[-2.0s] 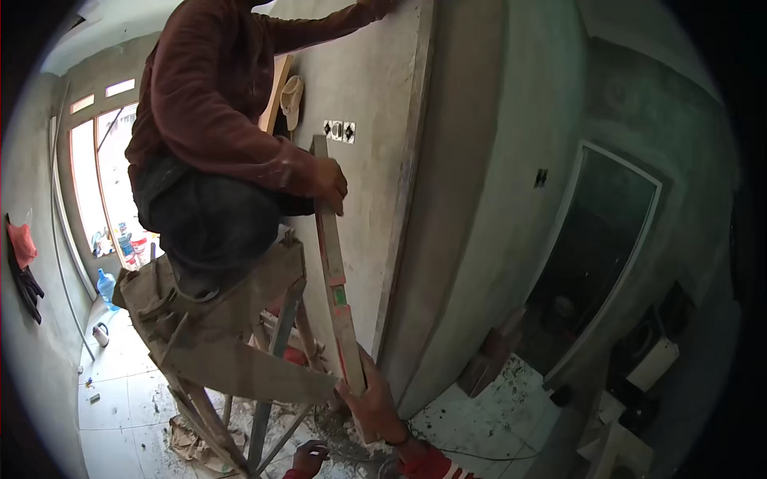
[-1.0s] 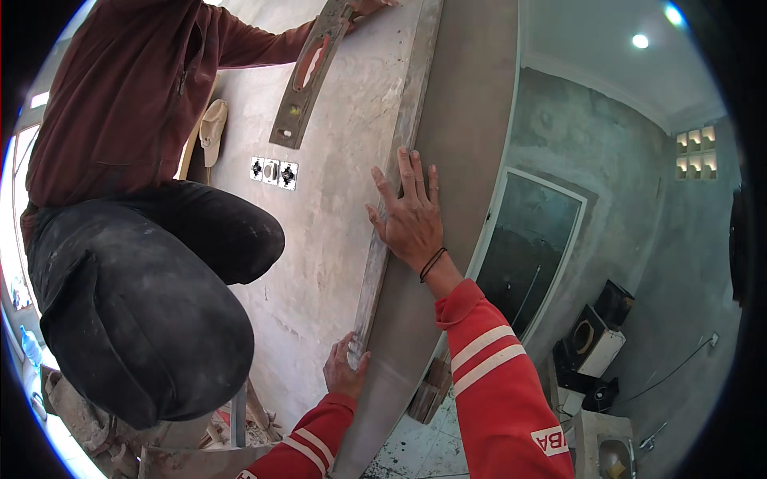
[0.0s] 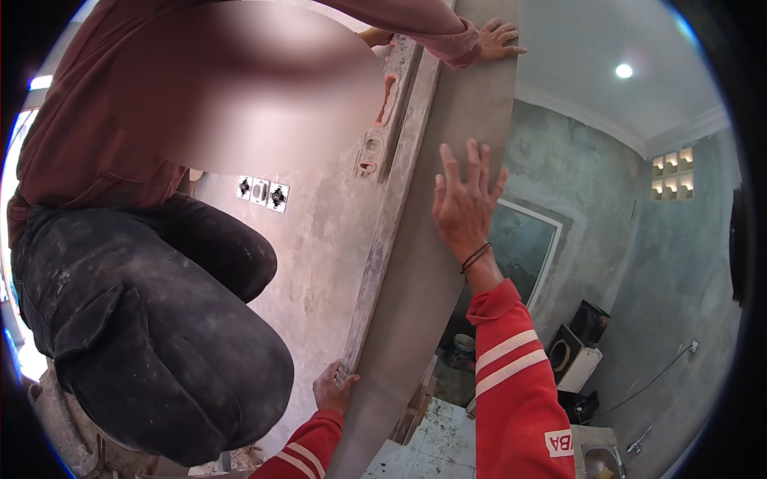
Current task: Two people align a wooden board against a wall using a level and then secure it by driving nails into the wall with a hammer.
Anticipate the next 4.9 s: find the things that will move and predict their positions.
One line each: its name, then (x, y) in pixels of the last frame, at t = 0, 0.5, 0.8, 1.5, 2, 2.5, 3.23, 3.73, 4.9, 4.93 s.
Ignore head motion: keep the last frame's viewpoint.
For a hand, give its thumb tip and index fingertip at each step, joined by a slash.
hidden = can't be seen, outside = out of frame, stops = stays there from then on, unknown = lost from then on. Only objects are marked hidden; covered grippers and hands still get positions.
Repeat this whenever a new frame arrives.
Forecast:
long straightedge board: (399, 180) (402, 186) (397, 204) (398, 190) (395, 229) (394, 231) (388, 243) (390, 245) (392, 238) (392, 238)
left hand: (359, 376)/(340, 363) (360, 378)/(342, 365) (357, 381)/(338, 370) (355, 394)/(335, 379) (353, 399)/(335, 385) (352, 397)/(337, 385) stops
right hand: (435, 178)/(444, 146) (449, 171)/(468, 147) (455, 171)/(476, 146) stops

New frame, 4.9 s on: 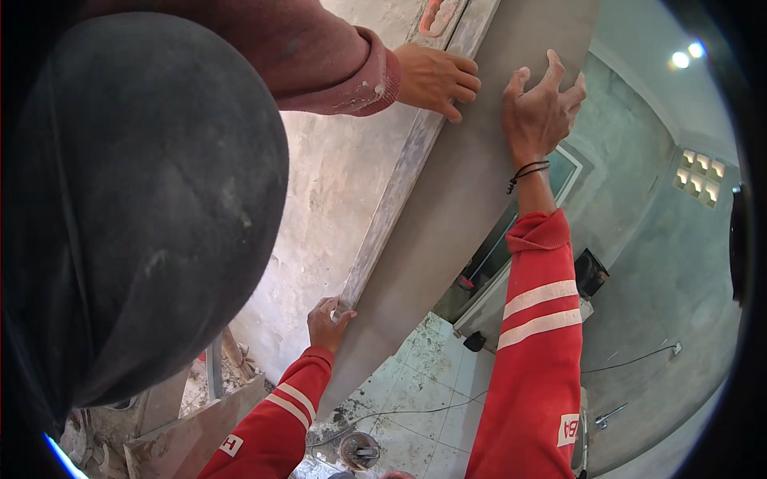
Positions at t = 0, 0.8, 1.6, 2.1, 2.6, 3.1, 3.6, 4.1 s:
long straightedge board: (424, 132) (417, 151) (413, 155) (411, 155) (408, 158) (407, 154) (420, 125) (417, 137)

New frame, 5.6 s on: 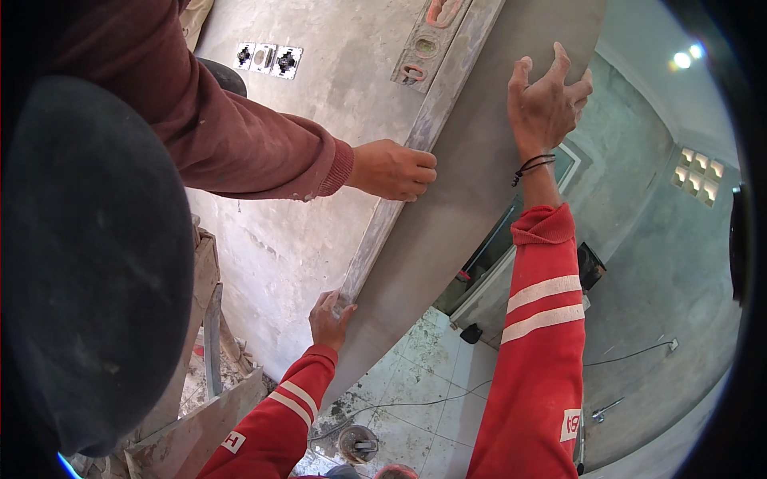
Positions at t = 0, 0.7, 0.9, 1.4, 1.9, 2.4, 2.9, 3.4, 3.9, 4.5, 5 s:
long straightedge board: (429, 122) (430, 123) (427, 128) (420, 139) (427, 128) (404, 182) (424, 138) (424, 133) (426, 132) (424, 132) (429, 126)
right hand: (526, 58)/(562, 46) (526, 57)/(562, 45) (526, 57)/(562, 46) (525, 57)/(561, 46) (527, 57)/(562, 45) (527, 58)/(562, 45) (434, 70)/(438, 50) (432, 68)/(433, 47) (431, 68)/(434, 45) (427, 69)/(431, 41) (522, 45)/(553, 25)

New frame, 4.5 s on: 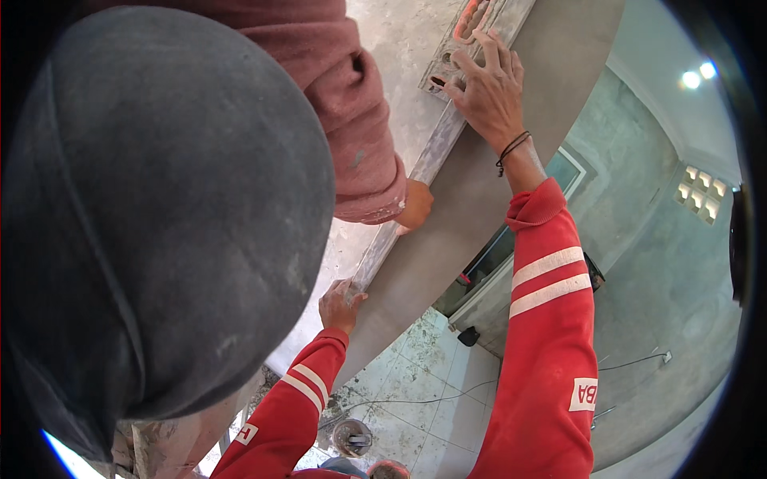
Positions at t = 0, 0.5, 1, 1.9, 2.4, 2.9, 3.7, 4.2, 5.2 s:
long straightedge board: (443, 137) (446, 131) (434, 138) (445, 131) (443, 130) (444, 112) (443, 129) stops
right hand: (452, 78)/(457, 53) (538, 64)/(568, 48) (557, 68)/(596, 70) (529, 53)/(550, 32) stops

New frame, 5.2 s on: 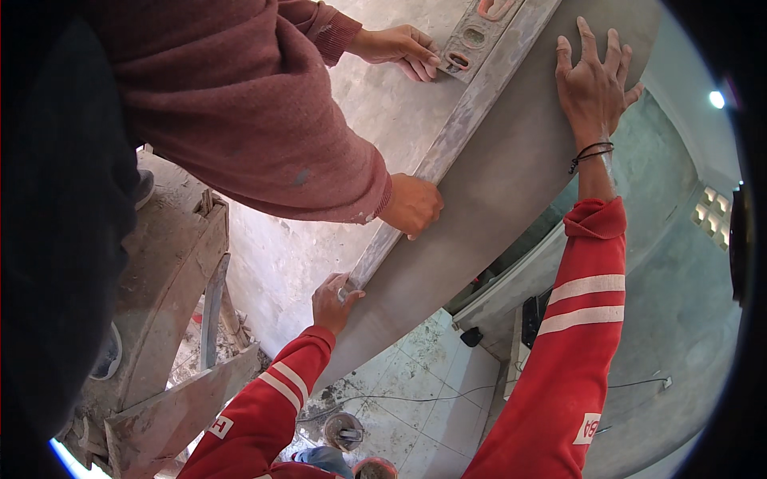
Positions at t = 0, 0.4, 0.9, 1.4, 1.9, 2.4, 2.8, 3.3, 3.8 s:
long straightedge board: (463, 122) (463, 125) (460, 123) (481, 73) (477, 75) (463, 121) stops

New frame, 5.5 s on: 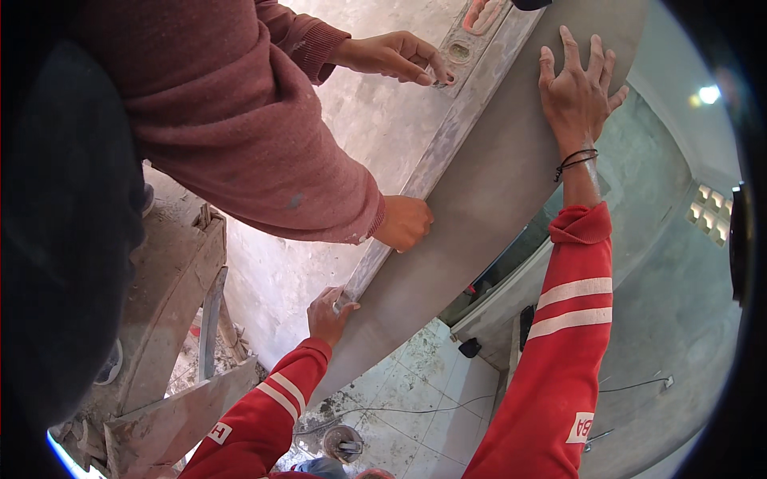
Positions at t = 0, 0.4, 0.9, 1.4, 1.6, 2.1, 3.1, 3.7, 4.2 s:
long straightedge board: (452, 132) (452, 133) (452, 117) (482, 68) (485, 66) (488, 71) (434, 144) (451, 111) (457, 98)

